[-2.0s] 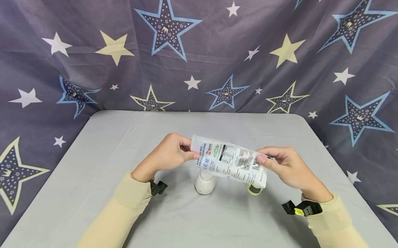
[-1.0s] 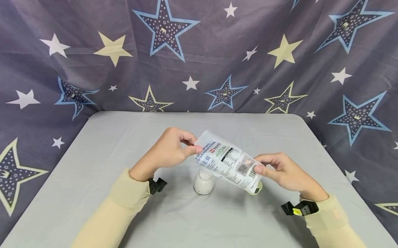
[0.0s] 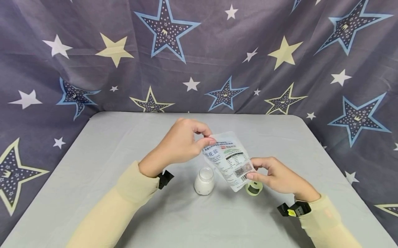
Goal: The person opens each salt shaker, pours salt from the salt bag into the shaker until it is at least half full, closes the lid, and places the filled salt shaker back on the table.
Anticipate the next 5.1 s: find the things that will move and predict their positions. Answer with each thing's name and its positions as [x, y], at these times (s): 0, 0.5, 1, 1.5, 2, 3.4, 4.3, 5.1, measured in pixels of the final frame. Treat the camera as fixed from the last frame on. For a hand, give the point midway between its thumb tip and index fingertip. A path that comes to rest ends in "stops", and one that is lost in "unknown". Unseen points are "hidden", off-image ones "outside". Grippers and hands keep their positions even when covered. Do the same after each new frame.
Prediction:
white printed salt bag: [229, 159] [231, 156] [229, 150] [227, 146] [224, 142] [219, 144] stops
left hand: [207, 143] [215, 138] [217, 132] [220, 128] [220, 123] [212, 127] [195, 120] [186, 134]
right hand: [239, 173] [235, 167] [229, 161] [224, 156] [220, 150] [217, 154] [222, 155] [227, 153]

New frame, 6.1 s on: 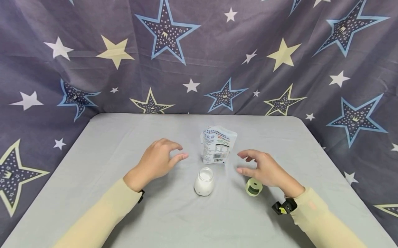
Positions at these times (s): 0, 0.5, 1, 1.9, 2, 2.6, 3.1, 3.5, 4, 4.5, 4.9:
green salt shaker lid: [254, 187] [254, 187] [254, 187] [254, 186] [254, 186] [254, 187] [252, 182] [249, 179] [244, 178] [240, 174] [236, 174]
left hand: [180, 152] [179, 158] [177, 159] [174, 162] [174, 163] [174, 167] [177, 171] [182, 174] [187, 178] [193, 179] [195, 181]
right hand: [232, 162] [236, 170] [241, 176] [249, 184] [249, 185] [247, 187] [245, 183] [242, 180] [237, 178] [233, 175] [229, 175]

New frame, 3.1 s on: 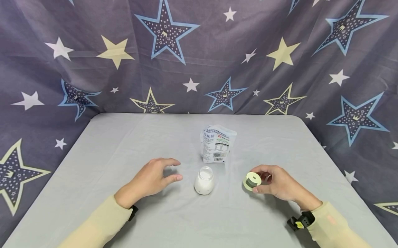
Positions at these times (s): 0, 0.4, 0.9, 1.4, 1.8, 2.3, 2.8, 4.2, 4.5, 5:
green salt shaker lid: [252, 181] [249, 178] [243, 176] [239, 173] [235, 172] [231, 171] [227, 170] [214, 169] [212, 169] [209, 169]
left hand: [177, 170] [181, 173] [187, 177] [193, 178] [195, 180] [197, 182] [200, 183] stops
right hand: [245, 182] [241, 179] [237, 177] [233, 174] [229, 174] [224, 173] [221, 172] [208, 171] [205, 171] [201, 172]

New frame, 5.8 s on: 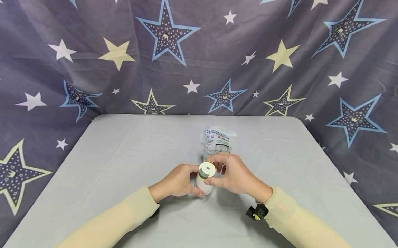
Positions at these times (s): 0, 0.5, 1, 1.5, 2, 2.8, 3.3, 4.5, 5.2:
green salt shaker lid: [206, 171] [209, 171] [214, 171] [215, 172] stops
right hand: [200, 174] [203, 174] [207, 174] [209, 174] [210, 175] [211, 177] [213, 177] [210, 174] [210, 174]

